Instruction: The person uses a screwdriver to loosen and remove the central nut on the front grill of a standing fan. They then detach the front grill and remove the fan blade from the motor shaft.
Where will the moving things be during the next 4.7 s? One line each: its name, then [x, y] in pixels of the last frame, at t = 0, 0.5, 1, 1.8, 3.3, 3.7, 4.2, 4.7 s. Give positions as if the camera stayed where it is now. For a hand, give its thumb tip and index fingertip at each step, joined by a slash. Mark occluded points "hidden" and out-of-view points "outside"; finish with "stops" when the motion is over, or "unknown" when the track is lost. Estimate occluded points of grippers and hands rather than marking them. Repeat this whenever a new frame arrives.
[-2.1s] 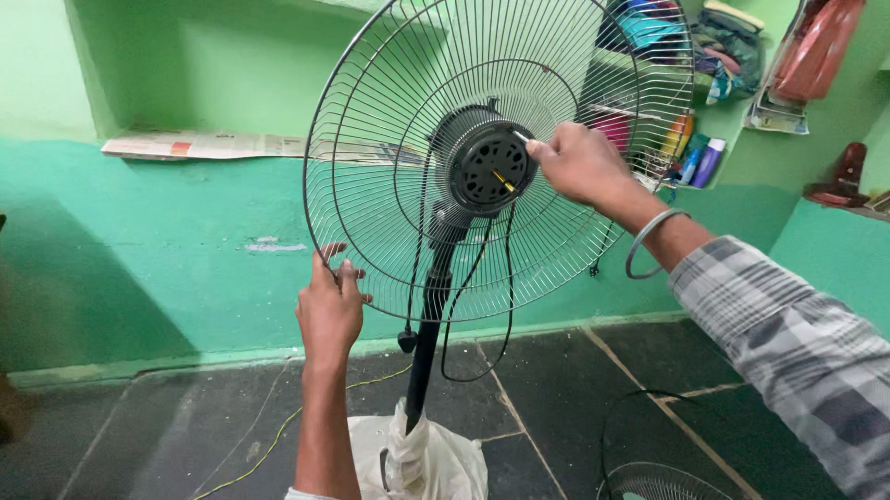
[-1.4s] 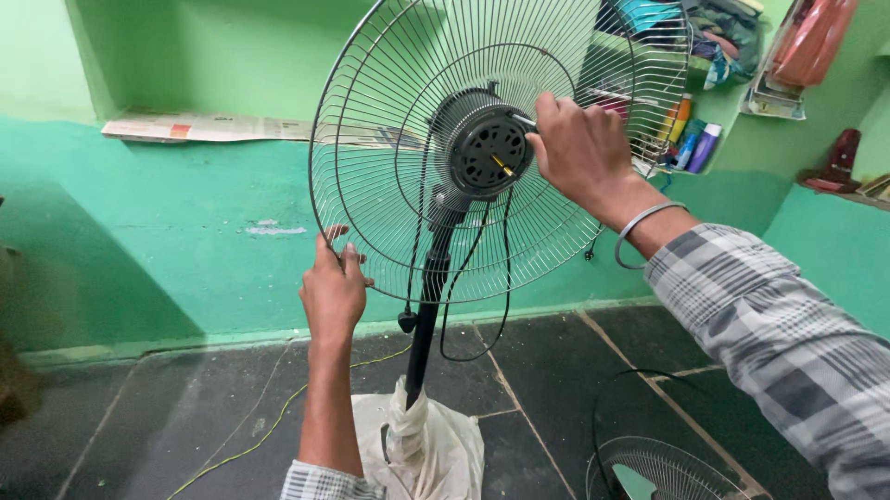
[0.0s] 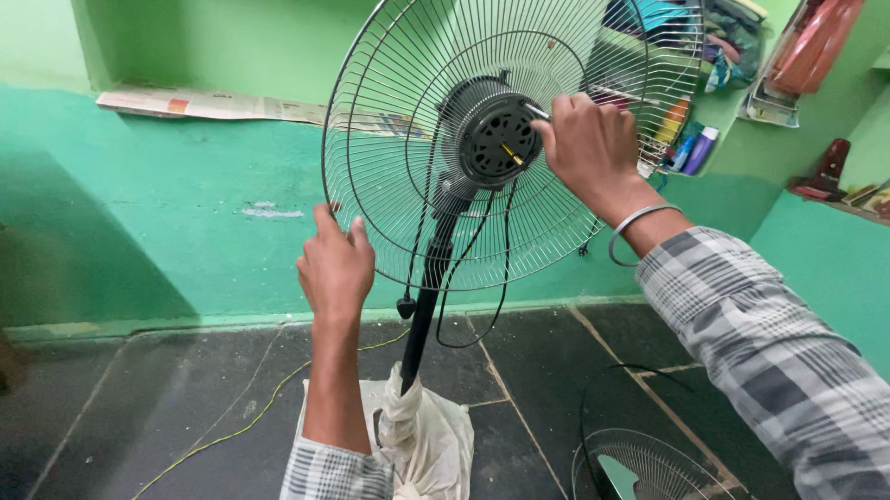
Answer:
left hand: [357, 223]/[331, 213] [356, 215]/[326, 201] [354, 216]/[324, 200] [346, 221]/[326, 199] [349, 223]/[327, 203] [355, 223]/[342, 203] [353, 226]/[342, 205] [360, 219]/[349, 206]

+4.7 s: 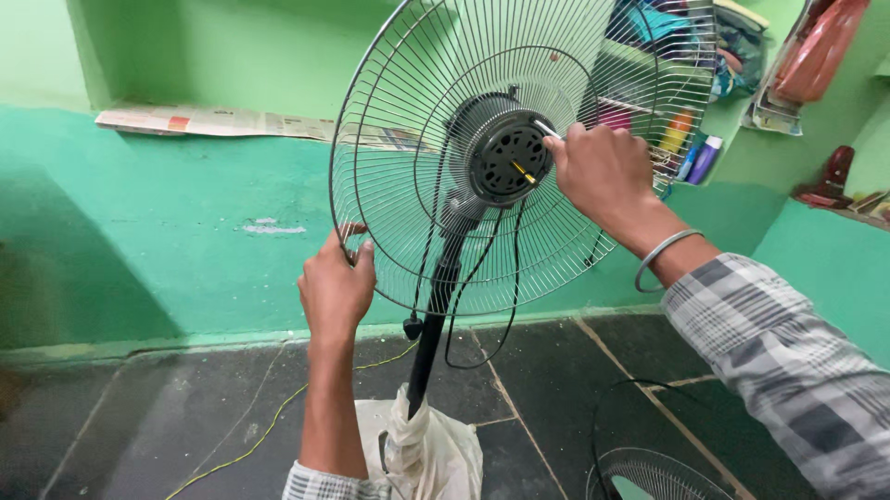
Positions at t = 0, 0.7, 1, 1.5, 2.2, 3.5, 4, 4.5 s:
black-handled screwdriver: [552, 135] [562, 136] [542, 123] [551, 139] [526, 178] [543, 141] stops
black standing fan with wire grill: [506, 160] [510, 154] [501, 155] [497, 163] [485, 189] [499, 170] [502, 163] [501, 158]
left hand: [369, 244]/[358, 230] [358, 233]/[345, 222] [362, 239]/[350, 224] [369, 234]/[334, 199] [375, 230]/[334, 180] [341, 193]/[338, 214] [407, 78]/outside outside
right hand: [547, 144]/[579, 156] [556, 151]/[579, 123] [537, 139]/[558, 129] [544, 142]/[566, 128] [525, 188]/[529, 171] [544, 166]/[546, 140] [544, 171]/[543, 147] [548, 167]/[547, 140]

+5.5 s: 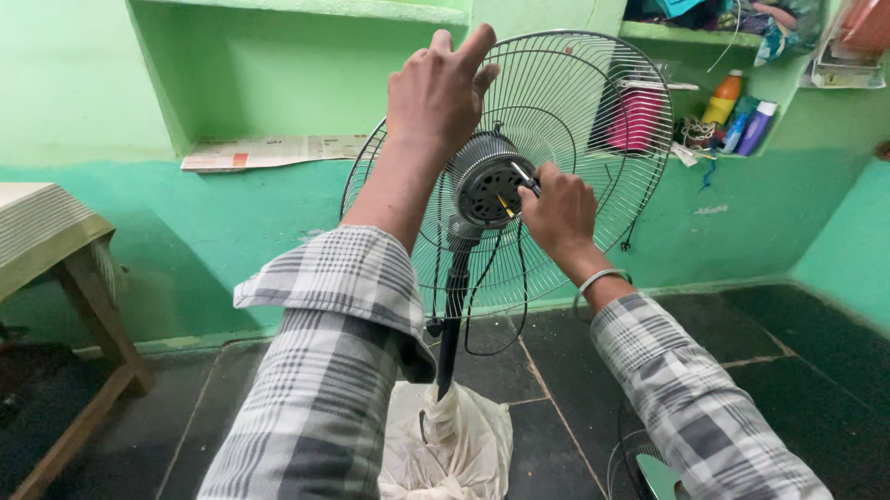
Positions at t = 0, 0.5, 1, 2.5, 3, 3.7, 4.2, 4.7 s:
left hand: [494, 66]/[478, 45] [512, 40]/[485, 49] [522, 40]/[480, 53] [528, 39]/[480, 67] stops

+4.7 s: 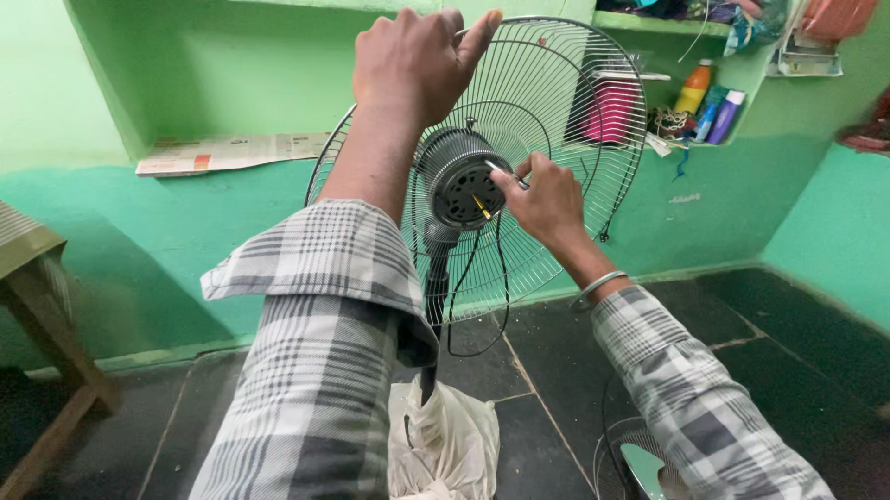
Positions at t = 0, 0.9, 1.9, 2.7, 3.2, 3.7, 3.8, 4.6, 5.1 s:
left hand: [497, 16]/[445, 54] [495, 17]/[451, 58] [495, 16]/[451, 55] [499, 13]/[451, 55] [496, 14]/[449, 55] [498, 16]/[450, 57] [495, 16]/[449, 56] [505, 33]/[449, 75] [508, 18]/[452, 67]
right hand: [502, 172]/[522, 183] [499, 184]/[519, 178] [502, 172]/[510, 195] [499, 188]/[522, 184] [496, 191]/[516, 181] [500, 177]/[506, 189] [494, 186]/[506, 185] [501, 174]/[495, 189] [496, 188]/[511, 177]

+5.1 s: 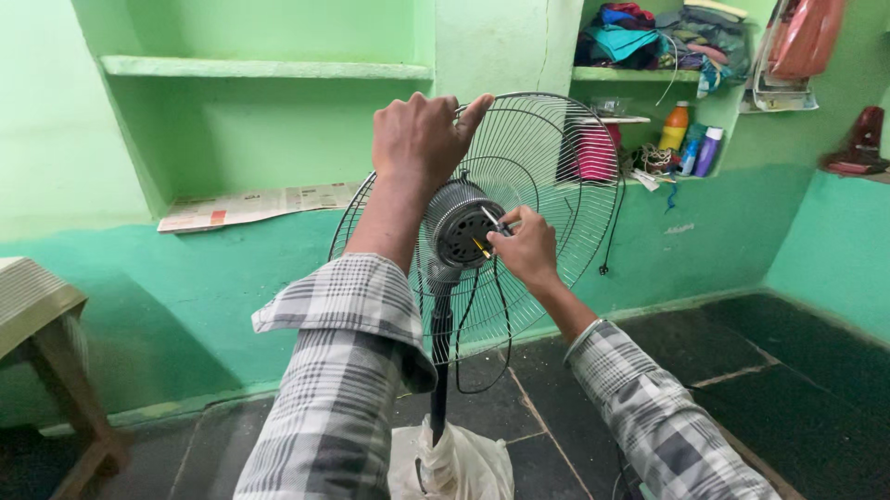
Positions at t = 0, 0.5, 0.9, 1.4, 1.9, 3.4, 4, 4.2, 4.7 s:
black-handled screwdriver: [501, 226] [495, 220] [493, 219] [460, 270] [460, 273] [455, 261] [461, 263] stops
left hand: [490, 98]/[444, 136] [496, 108]/[448, 141] [496, 112]/[442, 153] [488, 99]/[447, 127] [489, 100]/[447, 131] [387, 161]/[379, 156] stops
right hand: [489, 232]/[502, 222] [490, 223]/[501, 230] [491, 216]/[494, 219] [453, 274]/[457, 259] [453, 276]/[458, 261] [447, 266]/[460, 270] [453, 268]/[468, 265] stops

